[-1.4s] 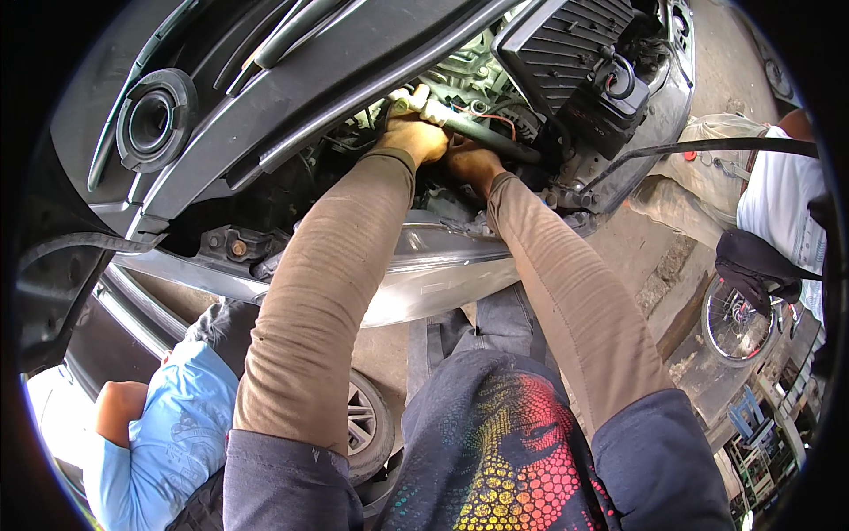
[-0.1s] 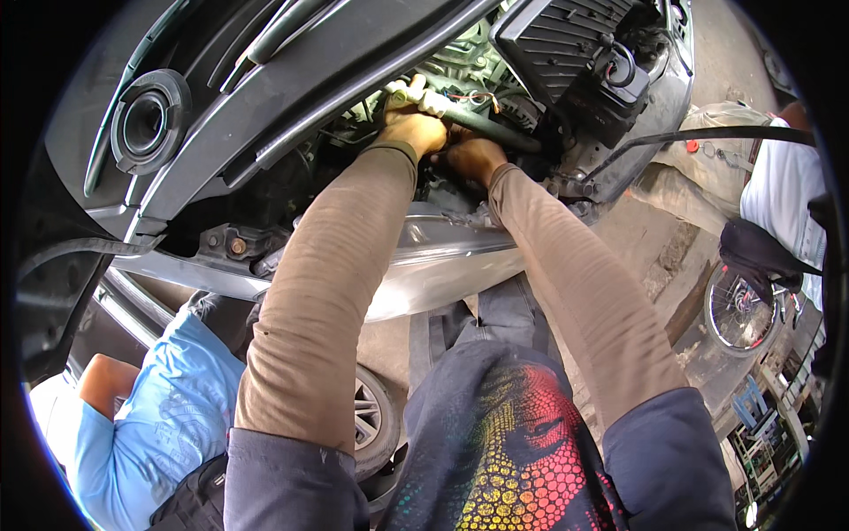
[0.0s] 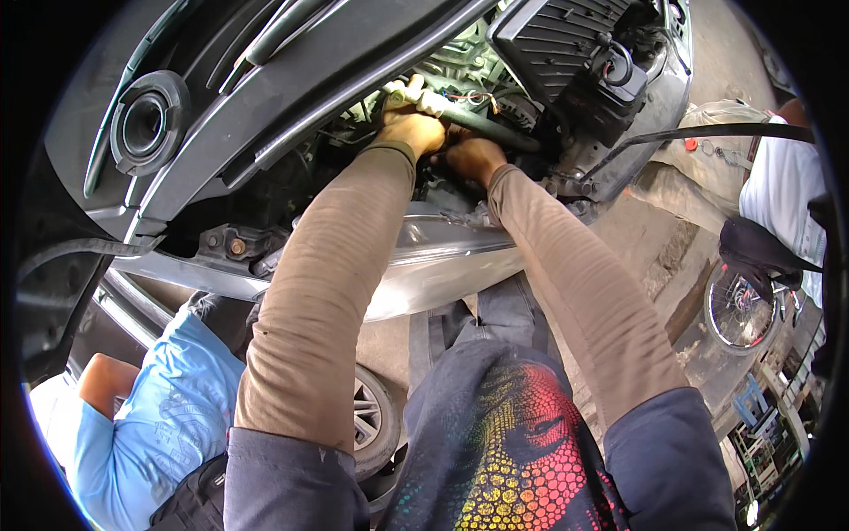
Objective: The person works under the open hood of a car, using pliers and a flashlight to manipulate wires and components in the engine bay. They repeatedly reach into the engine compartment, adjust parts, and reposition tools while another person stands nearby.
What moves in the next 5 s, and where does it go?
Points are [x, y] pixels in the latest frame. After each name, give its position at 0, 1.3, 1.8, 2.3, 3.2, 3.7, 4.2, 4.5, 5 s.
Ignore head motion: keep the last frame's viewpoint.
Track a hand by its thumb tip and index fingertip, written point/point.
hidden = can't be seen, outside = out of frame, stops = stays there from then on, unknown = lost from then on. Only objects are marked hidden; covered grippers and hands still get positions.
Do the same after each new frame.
left hand: [440, 125]/[426, 129] [439, 122]/[431, 133] [446, 121]/[437, 124] [433, 123]/[422, 129] [423, 142]/[429, 135] [429, 133]/[431, 126] [428, 138]/[426, 132] stops
right hand: [429, 155]/[437, 145] [429, 148]/[446, 130] [428, 160]/[433, 155] [428, 140]/[430, 135] [429, 146]/[423, 143] [424, 147]/[421, 140] [451, 163]/[456, 162] [446, 152]/[450, 151] [427, 160]/[419, 159]

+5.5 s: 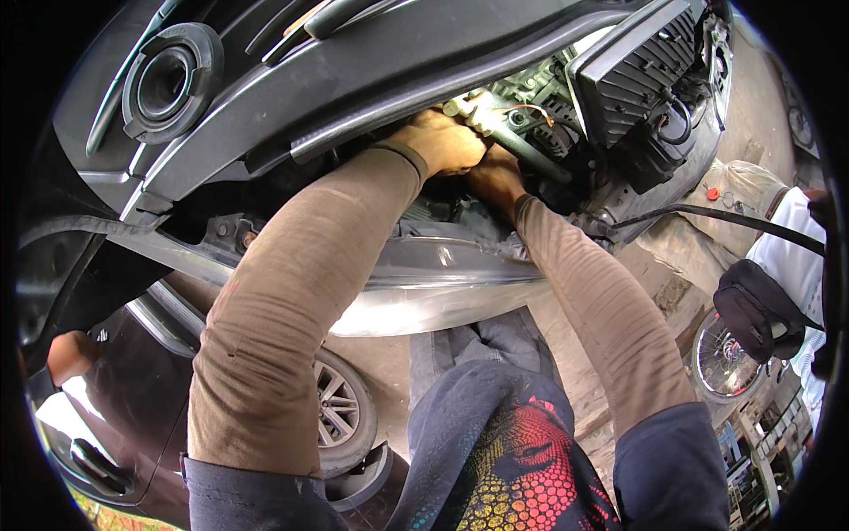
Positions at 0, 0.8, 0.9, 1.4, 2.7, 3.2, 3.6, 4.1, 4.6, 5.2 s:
left hand: [469, 150]/[476, 139] [463, 152]/[466, 144] [466, 151]/[468, 143] [459, 157]/[461, 150] [463, 152]/[466, 145] [456, 161]/[457, 156] [464, 150]/[466, 139] [462, 160]/[461, 153] stops
right hand: [466, 166]/[469, 160] [473, 178]/[472, 175] [469, 180]/[472, 181] [472, 171]/[477, 169] [466, 174]/[467, 170] [471, 175]/[468, 168] [480, 177]/[482, 179] [476, 183]/[475, 183] [471, 170]/[474, 169] [463, 175]/[476, 167]

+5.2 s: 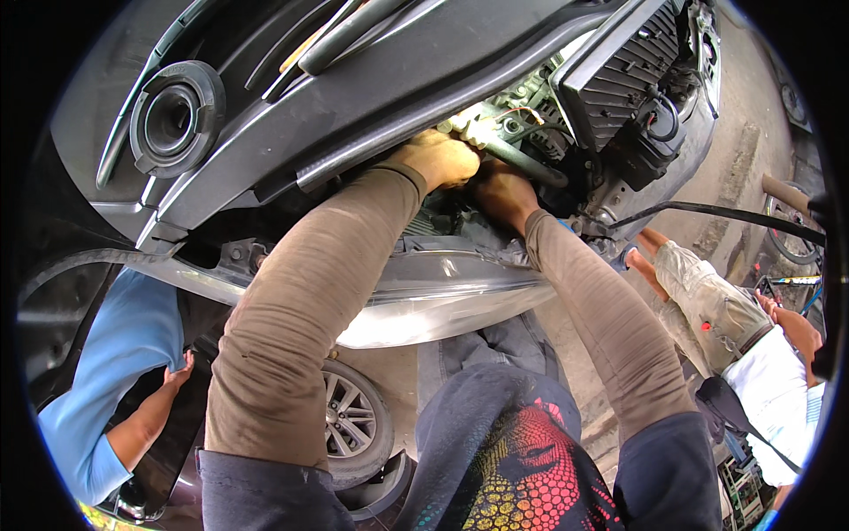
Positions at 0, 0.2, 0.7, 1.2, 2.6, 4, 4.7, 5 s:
right hand: [463, 185]/[475, 176] [476, 190]/[482, 191] [470, 187]/[468, 183] [474, 182]/[476, 176] [478, 195]/[482, 195] [474, 189]/[477, 191] [482, 201]/[490, 204] [471, 192]/[473, 190]

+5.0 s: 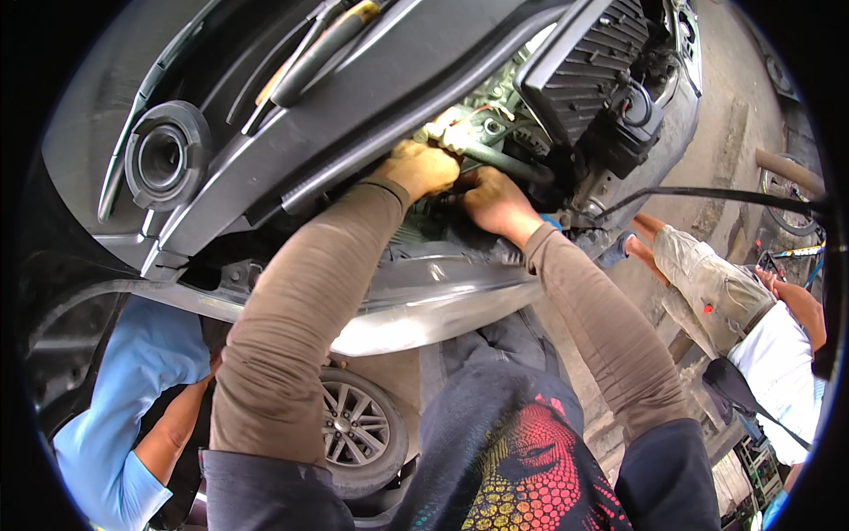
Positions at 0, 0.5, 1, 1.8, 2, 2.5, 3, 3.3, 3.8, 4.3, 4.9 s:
black-handled pliers: [284, 64] [284, 64] [284, 64] [284, 64] [284, 64] [284, 64] outside outside [589, 389] [575, 405] [597, 359]
left hand: [435, 179]/[437, 176] [437, 175]/[435, 170] [454, 173]/[449, 166] [479, 170]/[473, 165] [480, 171]/[473, 170] unknown
right hand: [458, 197]/[460, 193] [515, 255]/[514, 241] outside [553, 252]/[544, 237] [528, 235]/[515, 219] [354, 83]/[330, 62] [250, 105]/[257, 102] unknown

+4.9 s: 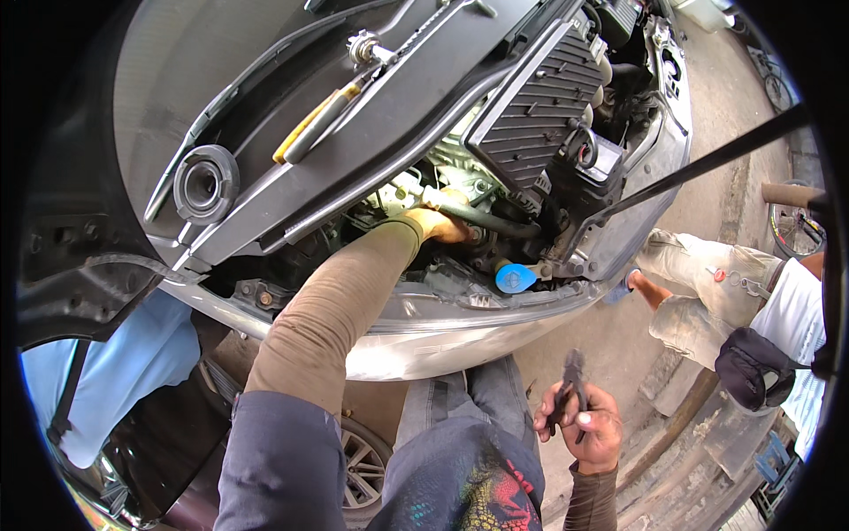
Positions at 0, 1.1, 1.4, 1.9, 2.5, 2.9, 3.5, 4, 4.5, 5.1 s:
black-handled pliers: [569, 392] [553, 313] [553, 311] [542, 318] [543, 314] [541, 308] [534, 304] [543, 334] [551, 344] [548, 351]
left hand: [472, 232]/[458, 224] [461, 233]/[452, 231] [451, 244]/[447, 242] [456, 241]/[457, 234] [439, 248]/[444, 248] [438, 247]/[441, 247] [437, 206]/[440, 200] [422, 214]/[414, 216] [412, 229]/[409, 224] [420, 222]/[419, 209]
right hand: [586, 417]/[568, 421] [545, 329]/[558, 331] [547, 327]/[562, 331] [537, 334]/[553, 338] [535, 329]/[547, 308] [529, 322]/[539, 302] [526, 318]/[536, 298] [538, 347]/[547, 330] [546, 356]/[552, 342] [543, 364]/[550, 347]

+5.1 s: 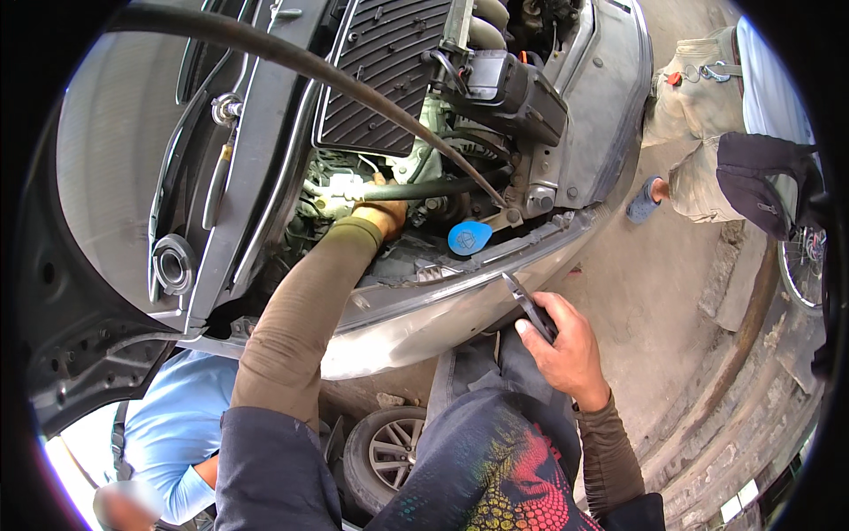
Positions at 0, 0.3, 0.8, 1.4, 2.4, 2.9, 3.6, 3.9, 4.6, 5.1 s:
black-handled pliers: [531, 308] [527, 308] [512, 302] [455, 239] [525, 241] [515, 249] [511, 265] [504, 263] [442, 229] hidden
left hand: [393, 206]/[390, 194] [394, 206]/[398, 198] [384, 245]/[390, 234] [425, 255]/[410, 244] [382, 232]/[399, 214] [410, 210]/[408, 198] [424, 219]/[421, 207] [417, 206]/[415, 203] [425, 211]/[418, 197] [421, 203]/[421, 196]
right hand: [526, 324]/[534, 302] [525, 324]/[533, 304] [510, 319]/[519, 297] [447, 257]/[455, 231] [528, 267]/[529, 242] [516, 281]/[519, 242] [508, 290]/[514, 257] [505, 293]/[517, 264] [464, 251]/[469, 229] [464, 234]/[470, 230]

